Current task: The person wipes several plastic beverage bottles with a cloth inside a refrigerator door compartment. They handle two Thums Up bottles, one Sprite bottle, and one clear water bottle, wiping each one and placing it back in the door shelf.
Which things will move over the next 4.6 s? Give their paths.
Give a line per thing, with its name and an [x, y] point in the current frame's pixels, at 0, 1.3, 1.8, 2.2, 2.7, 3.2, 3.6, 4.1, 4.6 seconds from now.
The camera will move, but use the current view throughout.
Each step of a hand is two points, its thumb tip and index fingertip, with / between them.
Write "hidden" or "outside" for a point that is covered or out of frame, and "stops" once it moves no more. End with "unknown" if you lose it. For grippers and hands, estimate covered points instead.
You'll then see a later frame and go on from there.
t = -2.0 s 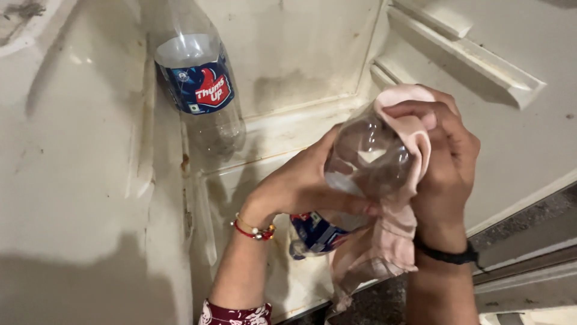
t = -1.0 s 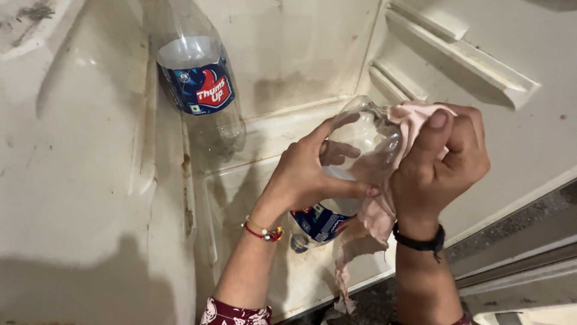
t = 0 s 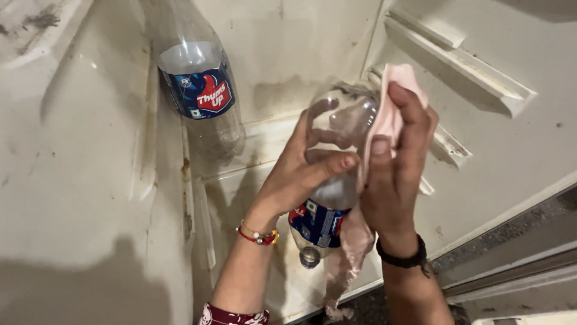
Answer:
small clear Thums Up bottle: [330, 176] [321, 163] [308, 145] [310, 139] [338, 181] [322, 187] [341, 150] [336, 152] [343, 179]
pink cloth: [373, 162] [348, 168] [331, 233] [317, 236] [311, 268] [300, 284] [350, 228] [375, 162] [395, 161]
left hand: [352, 161]/[330, 103] [334, 127]/[307, 83] [323, 140]/[277, 78] [345, 185]/[264, 83] [345, 188]/[303, 125] [266, 145]/[313, 139] [376, 192]/[340, 132] [332, 140]/[309, 114] [348, 150]/[345, 130]
right hand: [386, 135]/[396, 98] [356, 146]/[367, 127] [337, 161]/[323, 148] [324, 174]/[309, 169] [345, 167]/[330, 155] [345, 175]/[332, 168] [376, 146]/[353, 138] [350, 179]/[367, 128] [406, 135]/[418, 114]

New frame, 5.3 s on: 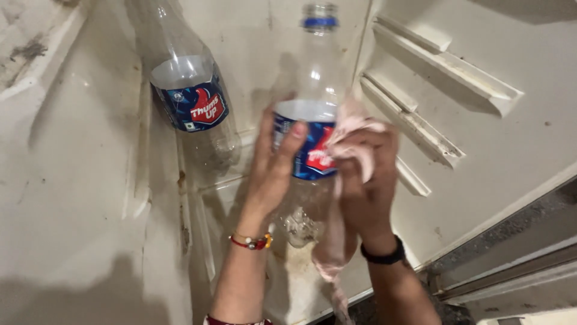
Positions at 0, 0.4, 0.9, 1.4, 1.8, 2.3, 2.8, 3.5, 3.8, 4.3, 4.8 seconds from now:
small clear Thums Up bottle: [308, 144] [280, 129] [291, 125] [269, 128] [258, 112] [253, 102] stops
large clear Thums Up bottle: [190, 95] [190, 95] [190, 95] [190, 95] [190, 96] [194, 95] [194, 96] [193, 100] [191, 101] [200, 103] [200, 103]
pink cloth: [347, 172] [323, 223] [302, 221] [288, 212] [282, 204] [280, 204] [280, 207] [282, 211] [283, 210] [291, 205] [339, 153]
left hand: [300, 126]/[294, 97] [270, 125]/[239, 98] [291, 137]/[264, 108] [244, 146]/[235, 145] [236, 168]/[220, 166] [238, 169]/[213, 168] [239, 170]/[209, 170] [238, 173]/[197, 169] [241, 173]/[197, 171] [242, 172]/[205, 178] [324, 184]/[322, 155]
right hand: [342, 155]/[345, 141] [321, 167]/[327, 156] [279, 183]/[298, 145] [265, 167]/[287, 138] [255, 156]/[282, 132] [268, 165]/[276, 141] [265, 172]/[272, 140] [265, 175]/[276, 141] [265, 174]/[276, 141] [283, 165]/[291, 141] [352, 119]/[361, 105]

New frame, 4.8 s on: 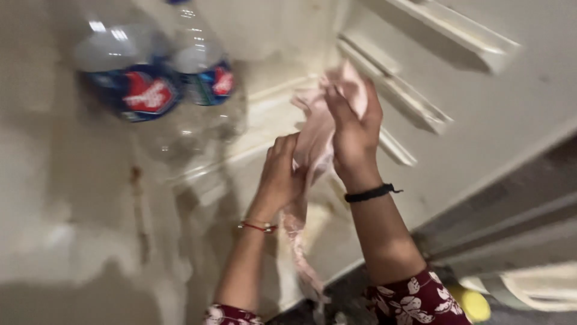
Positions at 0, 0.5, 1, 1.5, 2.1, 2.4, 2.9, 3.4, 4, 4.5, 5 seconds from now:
pink cloth: [320, 131] [455, 202] outside outside outside outside outside outside [494, 11] [421, 117] [418, 143]
green Sprite bottle: hidden outside outside outside outside outside outside outside [443, 138] [351, 156] [317, 168]
left hand: [306, 165]/[302, 134] [431, 184]/[450, 176] outside outside outside outside outside unknown
right hand: [332, 91]/[341, 74] [455, 242]/[546, 177] outside outside outside outside outside unknown

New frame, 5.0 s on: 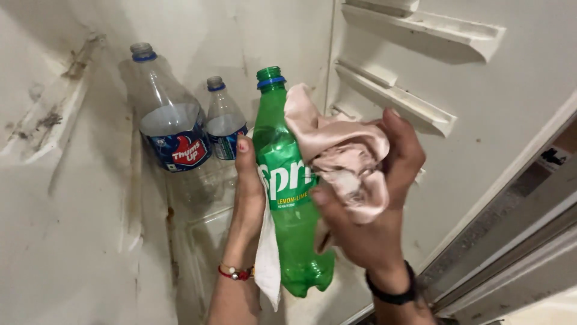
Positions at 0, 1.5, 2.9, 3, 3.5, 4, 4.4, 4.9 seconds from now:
pink cloth: [343, 158] [372, 146] [300, 166] [281, 170] [357, 173] [354, 190] [361, 182] [395, 162]
green Sprite bottle: [290, 185] [313, 177] [277, 166] [261, 156] [299, 195] [299, 211] [318, 193] [324, 210]
left hand: [240, 138]/[279, 134] [291, 140]/[297, 124] [272, 136]/[268, 123] [252, 126]/[252, 115] [281, 156]/[300, 153] [292, 168]/[313, 170] [322, 193]/[315, 150] [339, 211]/[335, 155]
right hand: [332, 185]/[385, 127] [366, 150]/[360, 143] [287, 196]/[297, 174] [277, 213]/[281, 185] [353, 172]/[354, 125] [344, 165]/[344, 152] [357, 154]/[364, 149] [378, 154]/[402, 145]

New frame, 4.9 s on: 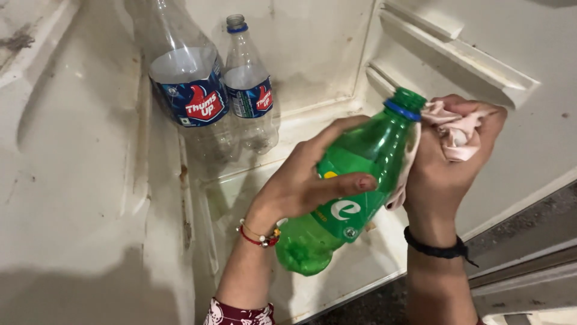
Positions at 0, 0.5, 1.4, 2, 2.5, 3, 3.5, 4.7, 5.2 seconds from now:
pink cloth: [442, 135] [394, 157] [406, 151] [384, 172] [347, 185] [298, 189] [414, 138] [427, 125] [324, 163]
green Sprite bottle: [350, 185] [317, 188] [330, 179] [327, 174] [313, 157] [293, 143] [339, 172] [345, 199] [302, 140]
left hand: [372, 189]/[368, 123] [349, 166]/[343, 121] [349, 151]/[347, 117] [337, 134]/[339, 101] [317, 98]/[313, 76] [291, 90]/[281, 63] [355, 143]/[347, 104] [375, 184]/[363, 138] [297, 99]/[290, 76]
right hand: [421, 124]/[456, 115] [363, 150]/[385, 135] [381, 139]/[429, 107] [367, 148]/[388, 135] [351, 165]/[359, 150] [299, 189]/[312, 168] [405, 121]/[419, 111] [463, 110]/[475, 92] [330, 160]/[346, 149]

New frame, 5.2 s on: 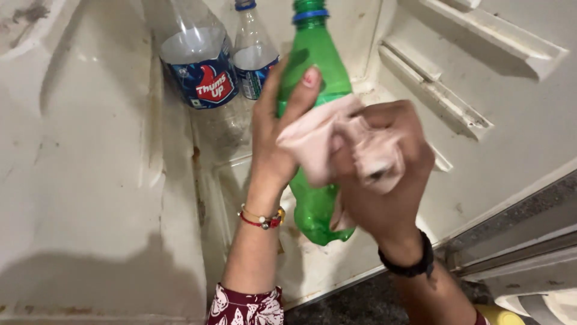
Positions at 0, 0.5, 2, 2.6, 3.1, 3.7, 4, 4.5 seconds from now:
pink cloth: [341, 144] [460, 107] [481, 82] [456, 99] [329, 135] [362, 119] [367, 119] [466, 97]
green Sprite bottle: [317, 122] [362, 180] [400, 102] [379, 118] [314, 81] [333, 87] [353, 87] [377, 120]
left hand: [312, 77]/[304, 55] [400, 153]/[394, 118] [397, 161]/[358, 77] [353, 120]/[359, 94] [286, 82]/[298, 73] [301, 82]/[328, 72] [326, 93]/[341, 82] [318, 101]/[362, 104]
right hand: [348, 141]/[365, 128] [478, 72]/[467, 59] [495, 68]/[494, 74] [445, 87]/[496, 54] [323, 147]/[327, 112] [360, 119]/[375, 89] [361, 112]/[377, 73] [480, 79]/[474, 50]

